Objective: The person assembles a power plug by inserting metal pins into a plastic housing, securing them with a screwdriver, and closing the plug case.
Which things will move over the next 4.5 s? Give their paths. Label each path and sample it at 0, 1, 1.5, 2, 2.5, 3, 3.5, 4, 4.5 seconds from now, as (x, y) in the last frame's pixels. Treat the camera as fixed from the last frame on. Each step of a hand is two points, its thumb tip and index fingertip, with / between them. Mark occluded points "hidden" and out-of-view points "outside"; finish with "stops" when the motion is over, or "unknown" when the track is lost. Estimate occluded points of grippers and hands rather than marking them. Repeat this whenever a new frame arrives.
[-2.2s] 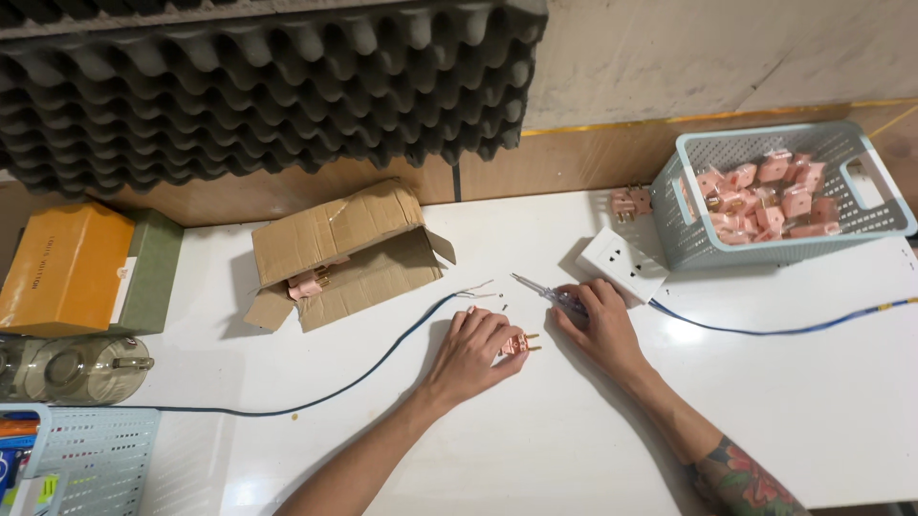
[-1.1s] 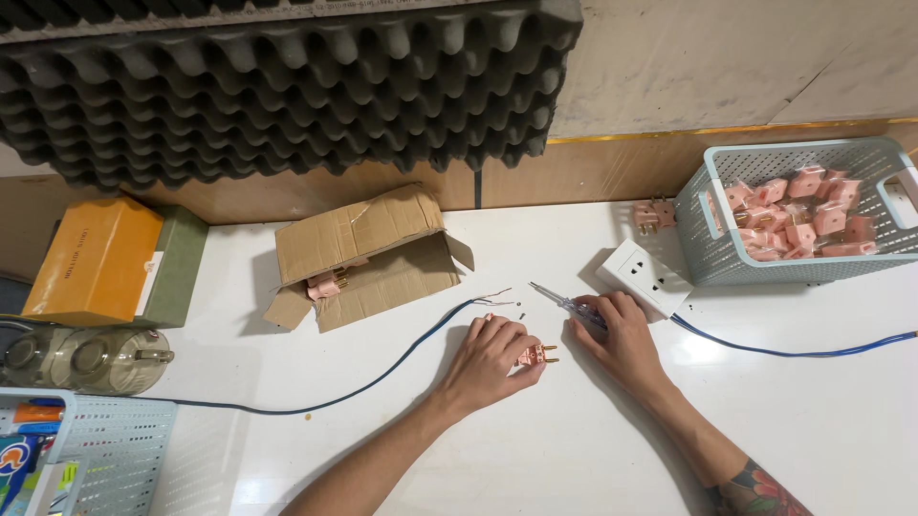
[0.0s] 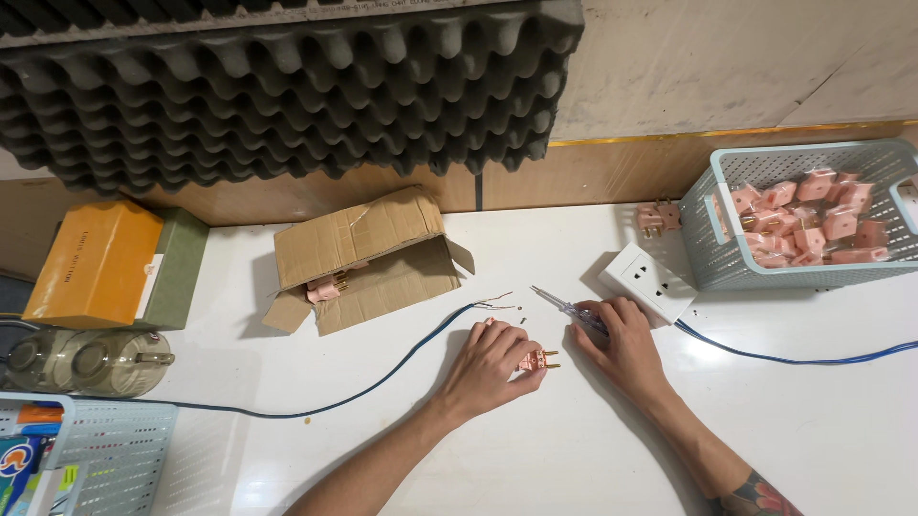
pink plug cover: hidden hidden hidden hidden hidden hidden hidden (494, 316) (496, 348)
left hand: (545, 370)/(537, 351) (545, 368)/(537, 346) (546, 379)/(541, 349) (547, 375)/(541, 348) (547, 372)/(540, 347) (545, 372)/(539, 347) (539, 369)/(539, 343) (536, 367)/(532, 329) (498, 349)/(500, 332)

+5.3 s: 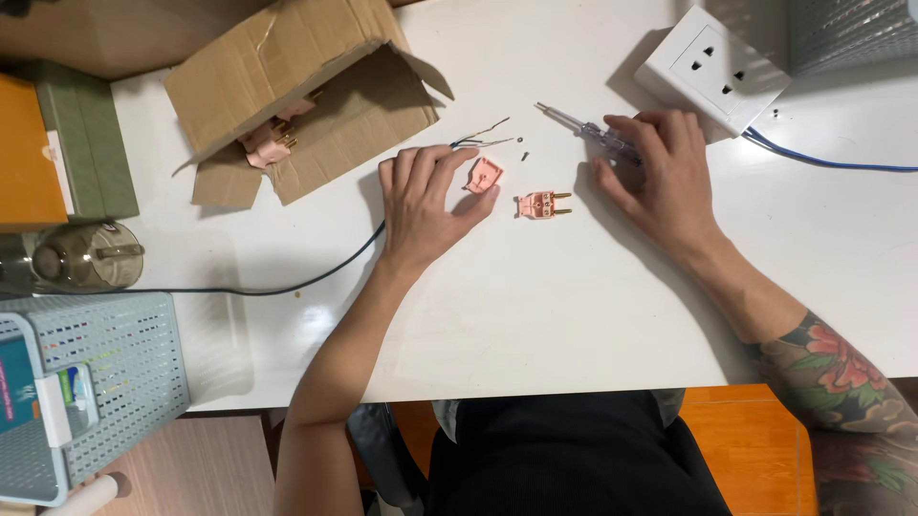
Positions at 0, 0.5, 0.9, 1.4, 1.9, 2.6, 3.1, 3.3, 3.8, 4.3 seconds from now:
pink plug cover: (483, 175) (479, 172) (476, 171) (473, 174) (479, 155) stops
clear-handled tester screwdriver: (594, 135) (591, 134) (588, 142) (589, 136) (627, 143) (594, 195) (595, 196) (590, 198) (547, 185) (538, 198)
left hand: (499, 188)/(475, 152) (480, 177)/(470, 162) (479, 181)/(469, 163) (472, 175)/(473, 174) (513, 200)/(498, 156) (547, 207)/(531, 183) (543, 200)/(525, 187) (542, 200)/(525, 187) (542, 202)/(520, 192) (537, 197)/(518, 192)
right hand: (594, 159)/(612, 118) (610, 157)/(618, 126) (609, 161)/(610, 139) (599, 153)/(606, 129) (629, 148)/(644, 138) (589, 206)/(619, 183) (586, 206)/(624, 183) (583, 208)/(617, 187) (574, 195)/(559, 146) (548, 218)/(547, 193)

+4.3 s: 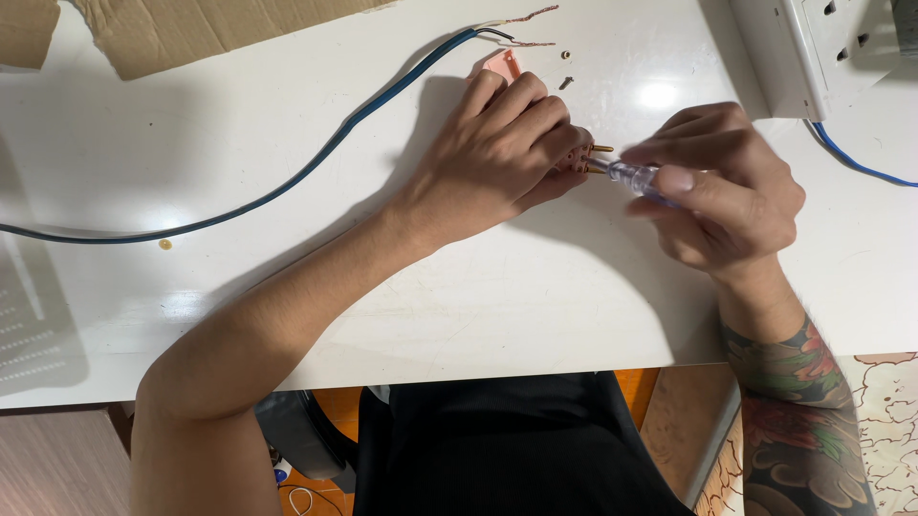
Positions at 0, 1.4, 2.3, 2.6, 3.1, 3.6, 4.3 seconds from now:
pink plug cover: (502, 64) (502, 64) (502, 64) (496, 83) (496, 78) (501, 90) (524, 121)
clear-handled tester screwdriver: (631, 175) (630, 170) (769, 49) (712, 43) (652, 54) (646, 55) (654, 36)
left hand: (599, 160)/(564, 143) (602, 175)/(578, 150) (602, 206)/(600, 123) (534, 113)/(533, 74) (541, 113)/(532, 55) (544, 119)/(546, 62) (566, 164)/(540, 61)
right hand: (629, 203)/(665, 176) (657, 187)/(640, 175) (814, 64)/(837, 67) (726, 79)/(749, 64) (675, 94)/(683, 71) (664, 93)/(676, 65) (659, 133)/(679, 109)

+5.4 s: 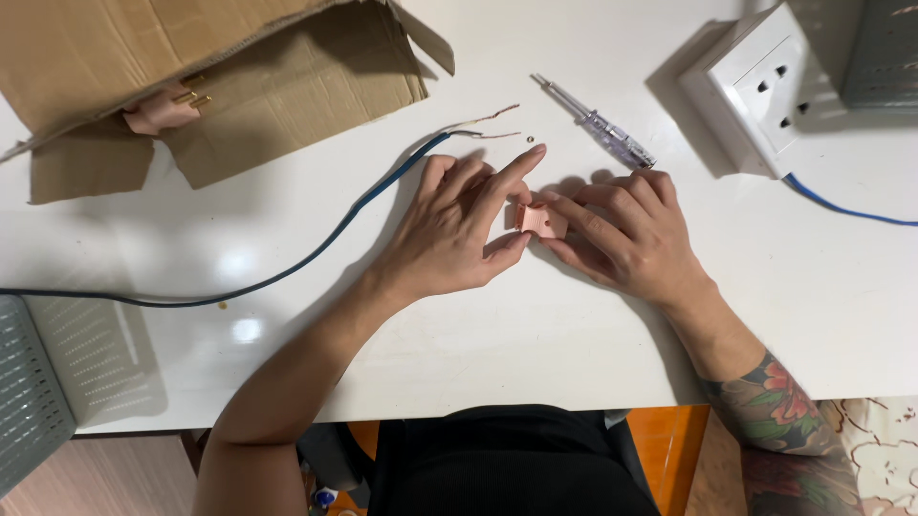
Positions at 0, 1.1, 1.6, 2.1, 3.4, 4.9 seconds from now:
pink plug body with brass pins: (542, 224) (515, 223) (542, 223) (542, 223) (528, 226) (573, 191)
pink plug cover: (541, 219) (514, 223) (541, 221) (541, 221) (526, 225) (573, 195)
small dark screw: (532, 169) (532, 169) (532, 169) (532, 169) (532, 169) (577, 201)
tiny metal nut: (529, 139) (529, 139) (529, 139) (529, 139) (533, 217) hidden
right hand: (548, 237)/(549, 196) (566, 244)/(551, 208) (608, 224)/(597, 195) (546, 135)/(552, 128) (538, 234)/(544, 210) (586, 201)/(601, 194)

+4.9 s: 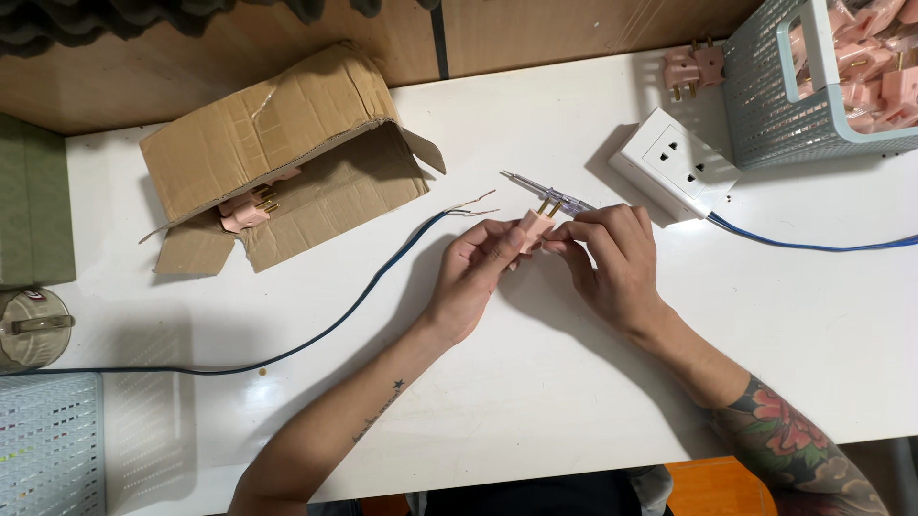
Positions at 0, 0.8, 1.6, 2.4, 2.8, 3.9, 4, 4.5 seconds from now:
pink plug body with brass pins: (534, 228) (522, 223) (488, 203) (491, 202) (492, 203) (479, 201) (482, 207) (498, 227)
pink plug cover: (534, 229) (521, 225) (488, 205) (490, 204) (491, 204) (480, 203) (482, 210) (496, 230)
clear-handled tester screwdriver: (551, 196) (555, 201) (558, 240) (557, 249) (556, 250) (546, 238) (548, 234) (554, 237)
small dark screw: (542, 239) (521, 231) (494, 210) (495, 212) (496, 213) hidden hidden hidden
left hand: (521, 233)/(528, 241) (509, 237)/(517, 228) (483, 221)/(488, 211) (487, 223)/(486, 210) (487, 223)/(486, 212) (482, 227)/(471, 214) (486, 230)/(472, 217) (502, 253)/(485, 238)
right hand: (550, 239)/(559, 233) (561, 224)/(580, 195) (569, 246)/(571, 238) (564, 253)/(564, 245) (563, 256)/(566, 247) (559, 250)/(558, 236) (563, 246)/(560, 230) (556, 250)/(559, 229)

